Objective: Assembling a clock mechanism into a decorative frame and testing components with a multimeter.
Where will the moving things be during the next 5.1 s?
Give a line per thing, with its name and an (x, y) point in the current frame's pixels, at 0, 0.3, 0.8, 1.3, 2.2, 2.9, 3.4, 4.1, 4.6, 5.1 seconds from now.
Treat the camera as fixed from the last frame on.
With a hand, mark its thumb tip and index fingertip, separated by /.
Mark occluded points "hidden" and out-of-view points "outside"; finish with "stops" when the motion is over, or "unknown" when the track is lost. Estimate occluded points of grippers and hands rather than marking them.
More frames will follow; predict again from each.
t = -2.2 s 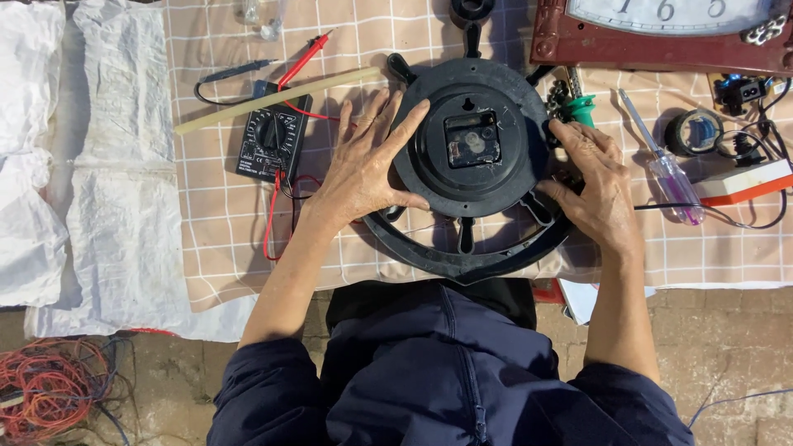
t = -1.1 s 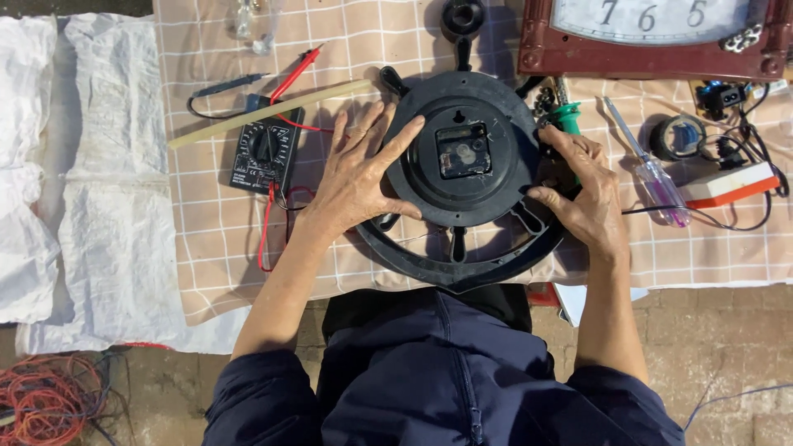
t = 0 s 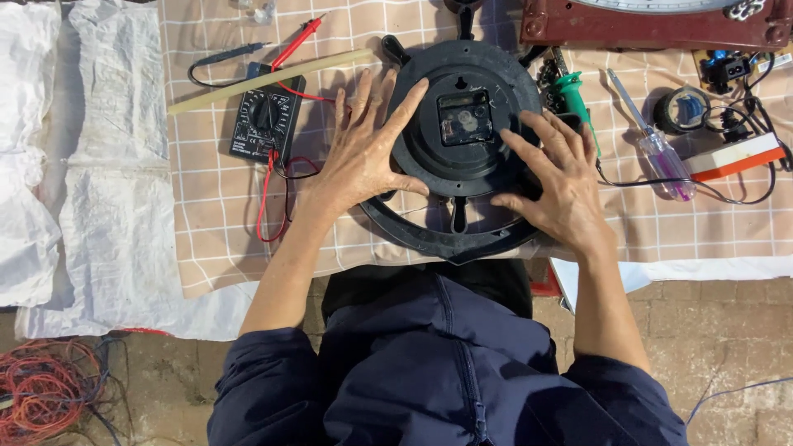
left hand: (427, 200)/(421, 85) (432, 200)/(422, 85) (431, 200)/(413, 86) (400, 119)/(382, 72) (333, 98)/(332, 71) outside outside (318, 22)/(312, 27) (449, 173)/(456, 163) (458, 176)/(460, 179)
right hand: (491, 198)/(504, 133) (489, 191)/(508, 127) (489, 202)/(509, 122) (499, 180)/(539, 85) (505, 171)/(534, 92) (521, 149)/(535, 102) (522, 148)/(531, 112) (528, 150)/(535, 115) (565, 161)/(572, 134) (604, 177)/(592, 166)

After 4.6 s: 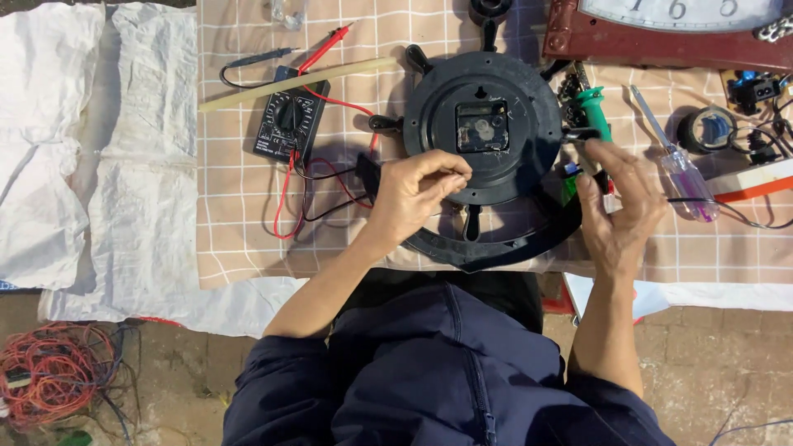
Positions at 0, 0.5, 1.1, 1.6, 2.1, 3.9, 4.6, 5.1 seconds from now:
screwdriver with clear purple handle: (677, 161) (677, 161) (677, 161) (677, 161) (677, 161) (723, 230) (529, 210) (480, 202)
left hand: (463, 180)/(470, 171) (472, 184)/(474, 186) (448, 181)/(457, 207) (458, 198)/(467, 207) (455, 206)/(474, 200) (433, 206)/(464, 194) (444, 209)/(465, 193) (448, 212)/(465, 195)
right hand: (580, 173)/(588, 147) (619, 191)/(608, 180) (637, 195)/(626, 185) (752, 238)/(748, 215) (705, 215)/(722, 214) (759, 227)/(767, 209) (555, 214)/(600, 179) (518, 212)/(553, 169)

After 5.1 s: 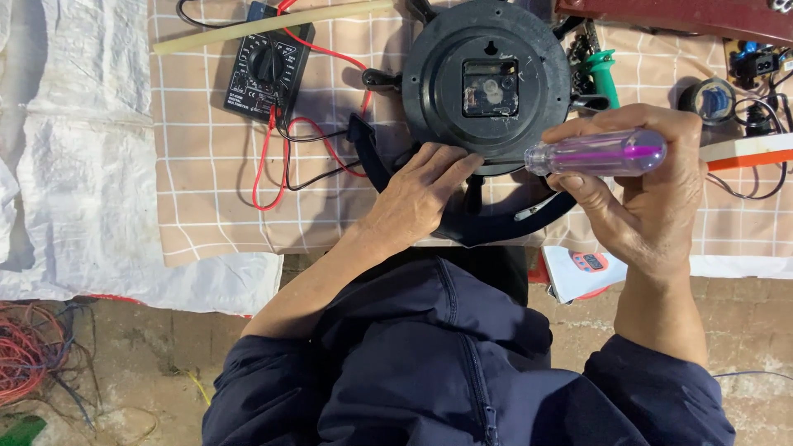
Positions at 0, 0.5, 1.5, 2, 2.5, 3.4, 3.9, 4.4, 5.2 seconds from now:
screwdriver with clear purple handle: (564, 156) (552, 155) (568, 146) (589, 161) (760, 178) (758, 147) stops
left hand: (457, 177)/(478, 158) (462, 175)/(478, 156) (560, 184)/(548, 112) (531, 154)/(516, 147) (467, 156)/(478, 111) (419, 102)/(419, 64) (420, 81)/(418, 41) (422, 75)/(409, 42) (412, 80)/(406, 52)
right hand: (560, 175)/(610, 124) (522, 166)/(566, 122) (516, 116)/(550, 107) (491, 150)/(536, 116) (768, 190)/outside (632, 146)/(637, 124) (584, 99)/(584, 63) (592, 92)/(593, 67) (699, 154)/(717, 137)

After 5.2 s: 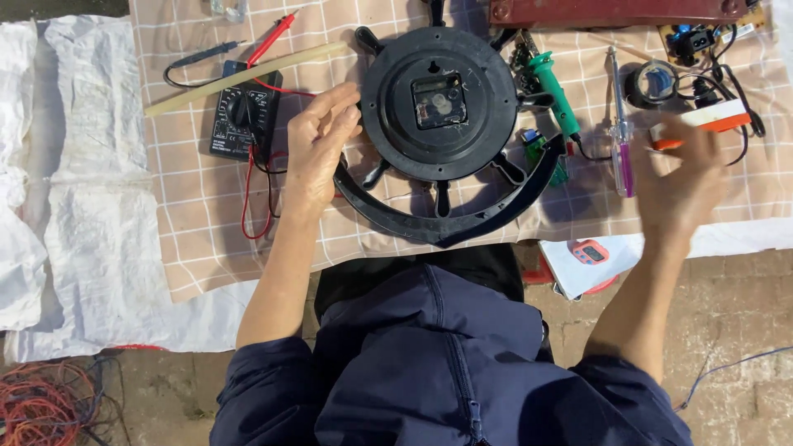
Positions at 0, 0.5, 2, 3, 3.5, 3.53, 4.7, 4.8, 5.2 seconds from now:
screwdriver with clear purple handle: (621, 130) (637, 133) (619, 118) (614, 128) stops
small pale pin-like piece: hidden hidden (463, 136) (504, 121) (521, 115) (521, 115) (524, 116) (525, 116) hidden
left hand: (357, 108)/(354, 86) (365, 109)/(361, 86) (462, 125)/(462, 145) (463, 159)/(462, 157) (377, 82)/(362, 94) (376, 82)/(362, 94) (374, 73)/(371, 76) (372, 72)/(370, 77) (359, 73)/(362, 75)
right hand: (642, 135)/(654, 117) (638, 156)/(653, 134) (631, 153)/(639, 127) (508, 166)/(511, 169) (533, 117)/(533, 120) (533, 116)/(533, 120) (543, 114)/(541, 119) (545, 112)/(543, 120) (554, 113)/(552, 121)

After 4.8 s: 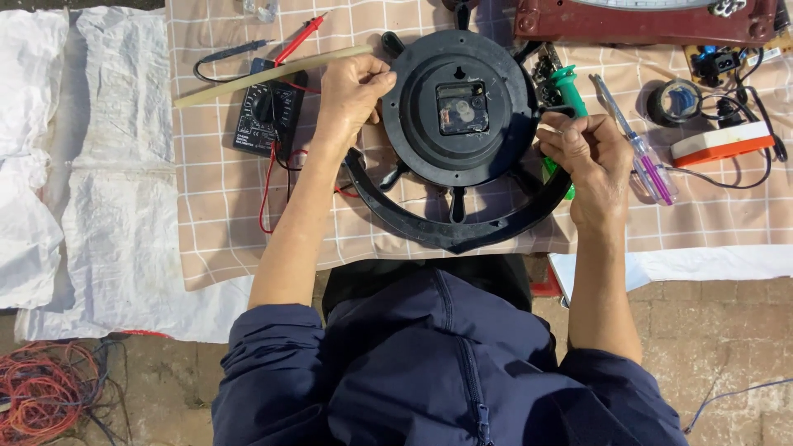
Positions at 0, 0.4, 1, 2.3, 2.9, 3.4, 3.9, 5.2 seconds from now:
round black clock back plate with movement: (460, 108) (456, 95) (448, 76) (431, 58) (393, 44) (389, 38) (426, 64) (466, 86)
maroon-framed wall clock: (646, 20) (646, 20) (646, 20) hidden hidden outside outside hidden
left hand: (396, 76)/(394, 80) (383, 76)/(386, 78) (369, 66)/(371, 71) (345, 54)/(346, 64) (306, 50)/(310, 53) (300, 45)/(301, 43) (332, 58)/(336, 62) (373, 74)/(375, 76)
right hand: (568, 125)/(565, 132) (578, 126)/(574, 134) (551, 160)/(549, 166) (509, 168)/(506, 159) unknown

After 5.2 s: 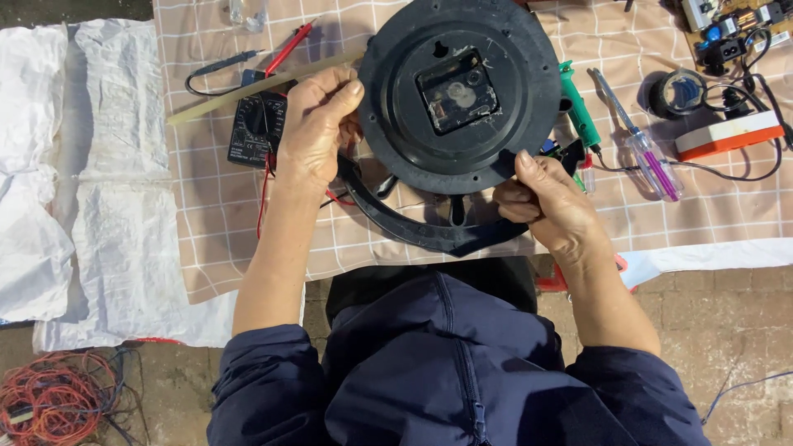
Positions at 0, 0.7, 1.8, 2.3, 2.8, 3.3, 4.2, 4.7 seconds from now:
round black clock back plate with movement: (458, 93) (463, 102) (505, 78) (503, 87) (497, 104) (466, 71) (259, 6) (248, 1)
left hand: (363, 84)/(365, 85) (370, 97)/(374, 94) (404, 117)/(391, 110) (409, 140)/(401, 96) (405, 151)/(397, 105) (375, 116)/(368, 84) (203, 79)/(177, 53) (200, 71)/(180, 39)
right hand: (520, 158)/(545, 191) (505, 173)/(535, 206) (593, 131)/(638, 162) (591, 133)/(637, 159) (583, 147)/(621, 167) (611, 119)/(609, 155) (566, 114)/(558, 113) (552, 97)/(553, 79)

